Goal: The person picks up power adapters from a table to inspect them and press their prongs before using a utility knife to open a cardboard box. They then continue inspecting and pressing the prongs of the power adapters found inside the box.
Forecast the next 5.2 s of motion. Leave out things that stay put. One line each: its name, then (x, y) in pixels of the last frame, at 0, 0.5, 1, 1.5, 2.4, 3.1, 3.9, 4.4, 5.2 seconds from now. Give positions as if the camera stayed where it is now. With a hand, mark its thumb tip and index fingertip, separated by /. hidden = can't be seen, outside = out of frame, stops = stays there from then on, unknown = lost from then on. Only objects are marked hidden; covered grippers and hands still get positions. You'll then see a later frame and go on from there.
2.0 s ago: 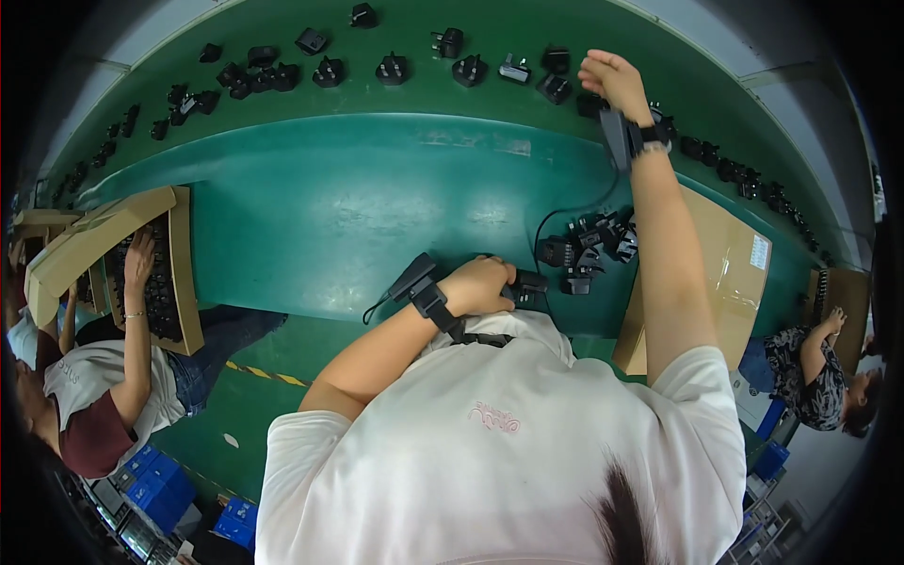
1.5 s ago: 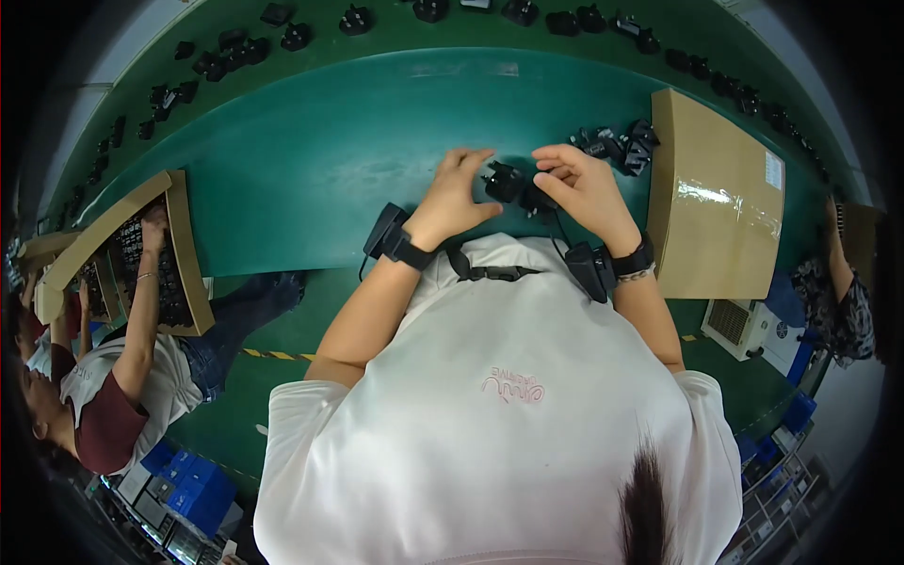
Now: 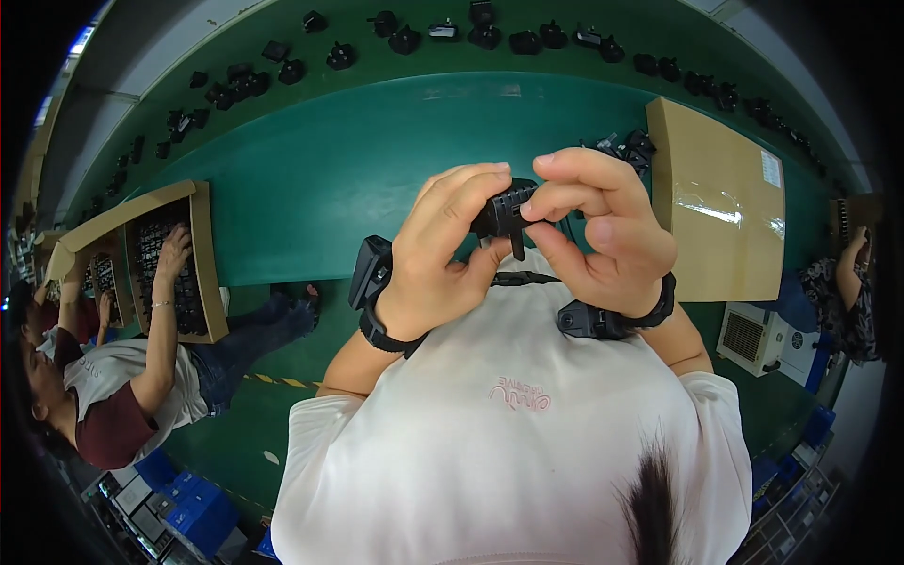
black power adapter: (508, 212) (554, 198) (537, 77) outside stops
black power adapter: (497, 166) (497, 166) (497, 166) (497, 166) (641, 121) (625, 150) (686, 187) (669, 181) (648, 30)
black power adapter: (483, 201) (483, 201) (483, 201) (483, 201) (483, 201) (483, 201) hidden hidden (645, 223)
left hand: (501, 237)/(507, 176) (541, 230)/(559, 161) (516, 94)/(431, 18) (217, 260)/(185, 139) (642, 172)/(607, 102) (635, 160)/(586, 89) (696, 215)/(704, 160) (685, 204)/(680, 149) (654, 221)/(663, 192)
right hand: (533, 226)/(578, 214) (579, 211)/(615, 190) (549, 70)/(548, 56) (571, 23)/(569, 17) (653, 144)/(672, 112) (638, 177)/(658, 135) (718, 202)/(759, 200) (697, 190)/(723, 182) (660, 31)/(654, 28)

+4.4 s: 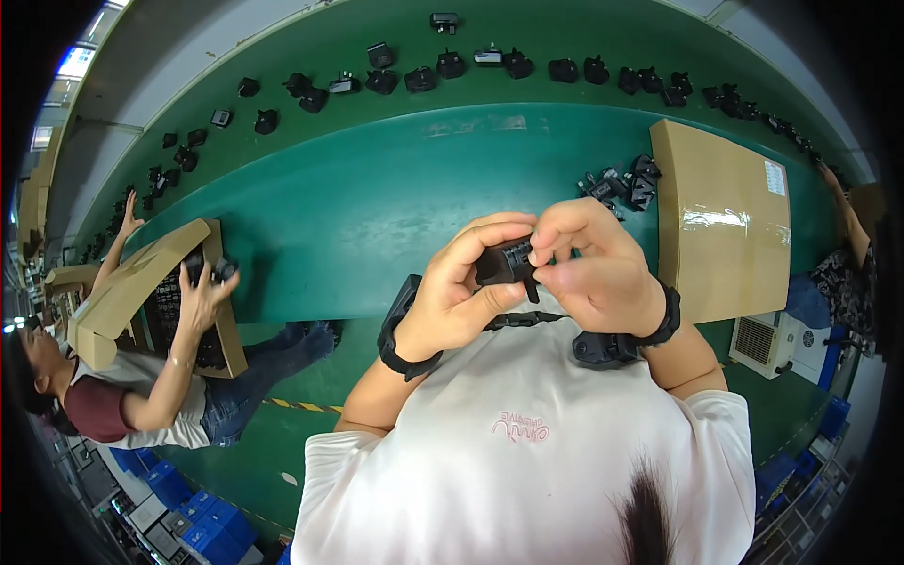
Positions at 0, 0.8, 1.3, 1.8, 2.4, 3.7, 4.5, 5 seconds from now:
black power adapter: (507, 263) (579, 39) (571, 41) stops
black power adapter: hidden (593, 253) (565, 223) (592, 248) (603, 232) (562, 34) stops
black power adapter: hidden hidden hidden hidden hidden (662, 186) (651, 249) (712, 294)
left hand: (524, 290)/(523, 222) (585, 263)/(598, 229) (588, 237)/(583, 198) (608, 262)/(626, 221) (623, 254)/(635, 215) (656, 202)/(656, 177) (658, 266)/(659, 220) (695, 322)/(696, 254)
right hand: (542, 271)/(544, 274) (587, 39)/(584, 36) (662, 232)/(660, 200) (643, 267)/(681, 270) (658, 248)/(682, 242) (755, 209)/(751, 200) (653, 220)/(637, 217) (701, 295)/(743, 307)

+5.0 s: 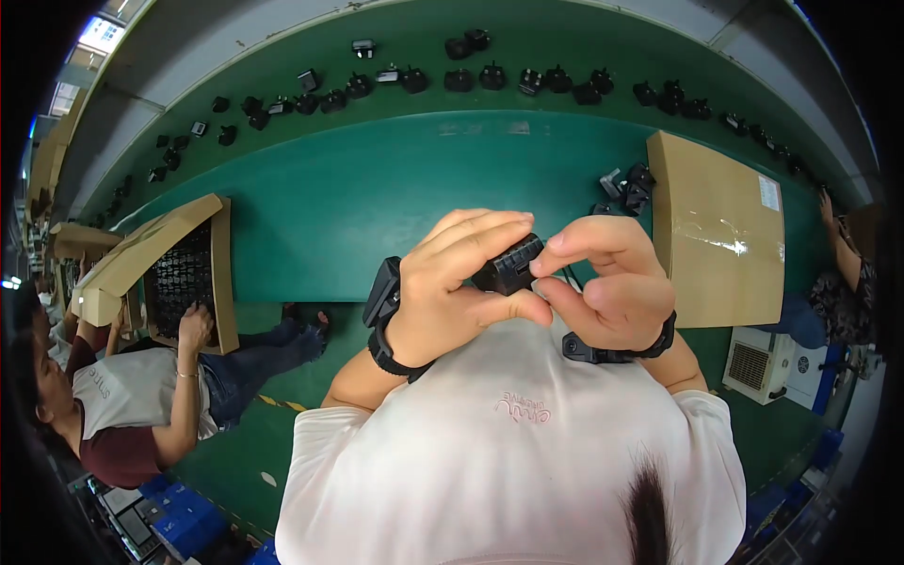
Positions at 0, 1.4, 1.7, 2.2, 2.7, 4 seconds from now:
black power adapter: (511, 264) (584, 69) (545, 43) stops
black power adapter: hidden (620, 237) (619, 234) (622, 208) (608, 179) (673, 207)
left hand: (546, 322)/(529, 225) (593, 226)/(595, 198) (607, 258)/(614, 221) (621, 228)/(616, 206) (604, 205)/(604, 162) (678, 227)/(666, 181)
right hand: (547, 282)/(579, 288) (592, 66)/(594, 70) (684, 130)/(672, 120) (657, 196)/(655, 185) (616, 198)/(624, 172) (690, 231)/(728, 218)

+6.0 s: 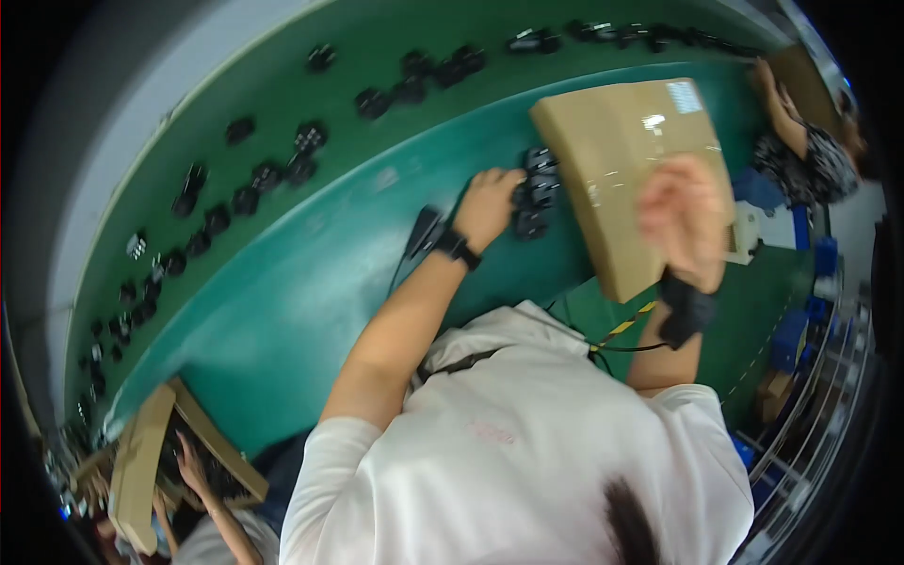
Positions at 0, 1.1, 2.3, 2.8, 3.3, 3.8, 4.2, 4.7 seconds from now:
black power adapter: (521, 194) (495, 355) (593, 399) (603, 336) (479, 147) (489, 105) (495, 79) (501, 54)
black power adapter: hidden hidden hidden hidden hidden hidden (613, 189) (592, 241)
left hand: (510, 205)/(512, 178) (464, 341)/(456, 281) (581, 369)/(581, 325) (598, 326)/(583, 276) (505, 205)/(472, 185) (724, 304)/(721, 299) (650, 265)/(663, 236) (590, 244)/(570, 210)
right hand: (671, 180)/(648, 158) (502, 368)/(489, 296) (607, 352)/(664, 392) (611, 306)/(652, 320) (497, 143)/(488, 119) (591, 75)/(585, 64) (620, 197)/(624, 177) (597, 238)/(591, 219)

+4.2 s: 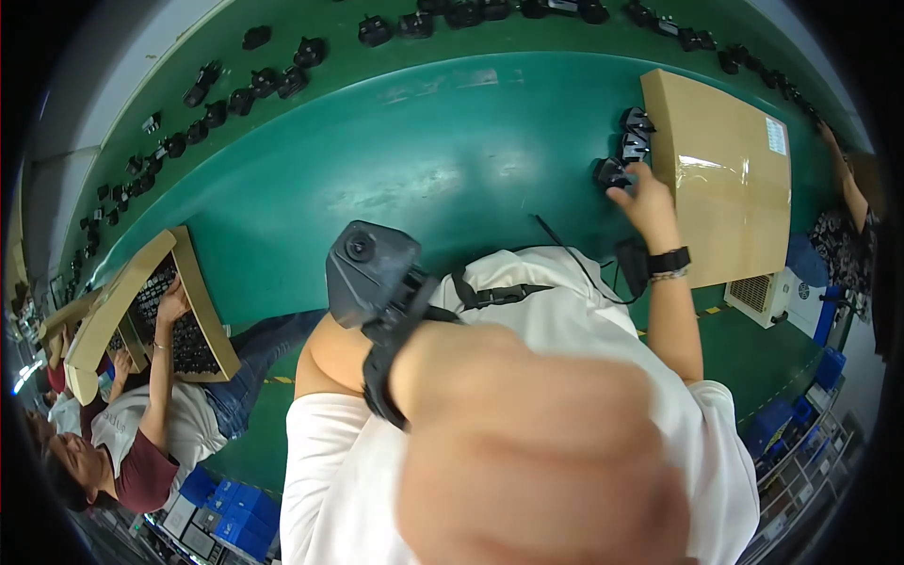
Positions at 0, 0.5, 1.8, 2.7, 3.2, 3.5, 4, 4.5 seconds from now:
black power adapter: (494, 21) outside stops
black power adapter: (610, 174) (511, 197) (519, 127) outside stops
black power adapter: (633, 147) (633, 147) (633, 147) (633, 147) (638, 136) (580, 162) (640, 197) (660, 203)
left hand: (538, 240)/(565, 203) (529, 211)/(523, 167) (532, 138)/(496, 102) (516, 138)/(513, 130) (593, 163)/(585, 134) (600, 165)/(593, 135) (675, 236)/(655, 165) (680, 241)/(663, 177)
right hand: (620, 188)/(631, 168) (548, 209)/(533, 179) (539, 120)/(536, 87) (672, 127)/(685, 115) (643, 144)/(657, 135) (609, 178)/(621, 156) (689, 222)/(745, 218) (699, 225)/(754, 232)

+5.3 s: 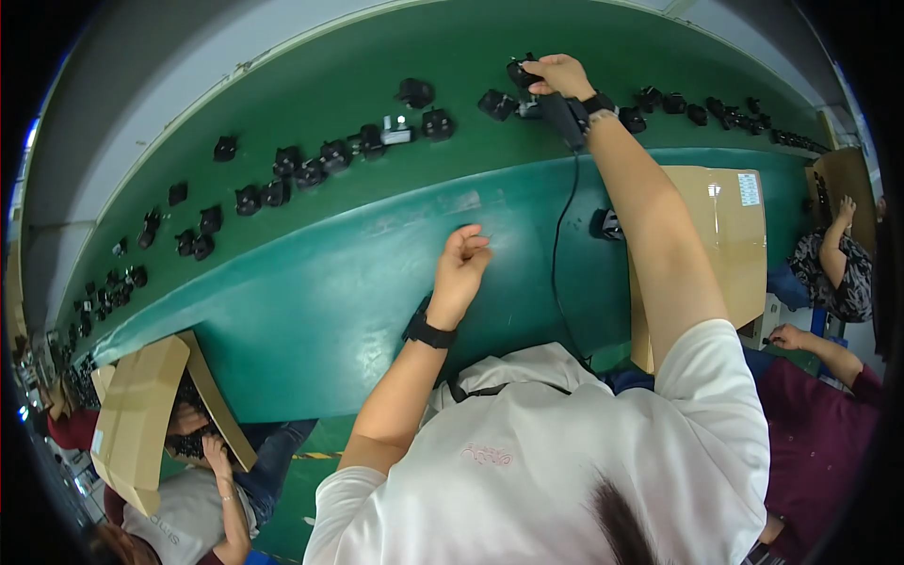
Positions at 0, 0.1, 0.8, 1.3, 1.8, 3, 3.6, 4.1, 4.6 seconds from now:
black power adapter: (523, 71) (528, 62) (497, 35) stops
black power adapter: (607, 225) (607, 225) (499, 301) (520, 397) (547, 394) (537, 61) (523, 53) stops
taped cardboard box: (706, 251) (706, 251) (706, 251) (706, 251) (706, 251) (706, 251) (706, 251) (717, 212) (718, 204)
left hand: (482, 248)/(477, 226) (475, 245)/(473, 227) (522, 311)/(504, 262) (532, 428)/(506, 379) (555, 425)/(533, 375) (470, 236)/(446, 213) unknown
right hand: (525, 62)/(534, 61) (541, 57)/(548, 56) (528, 309)/(510, 299) (555, 406)/(599, 436) (579, 394)/(627, 439) (543, 60)/(545, 45) (705, 277)/(722, 268) (749, 268)/(748, 273) (744, 248)/(737, 242)

